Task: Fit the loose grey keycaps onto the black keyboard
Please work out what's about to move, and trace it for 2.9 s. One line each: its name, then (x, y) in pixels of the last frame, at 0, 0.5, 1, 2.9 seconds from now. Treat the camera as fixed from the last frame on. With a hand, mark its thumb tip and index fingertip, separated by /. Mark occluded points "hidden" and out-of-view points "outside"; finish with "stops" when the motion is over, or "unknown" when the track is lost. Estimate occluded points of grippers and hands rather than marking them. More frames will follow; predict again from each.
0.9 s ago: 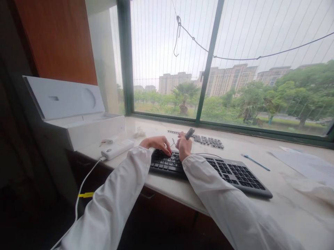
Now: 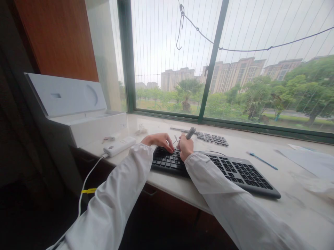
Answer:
grey keycap puller: (189, 134) (179, 134) (187, 132) (184, 133)
right hand: (182, 131)/(180, 136) (171, 131)/(171, 139) (181, 129)/(179, 135) (177, 130)/(174, 136)

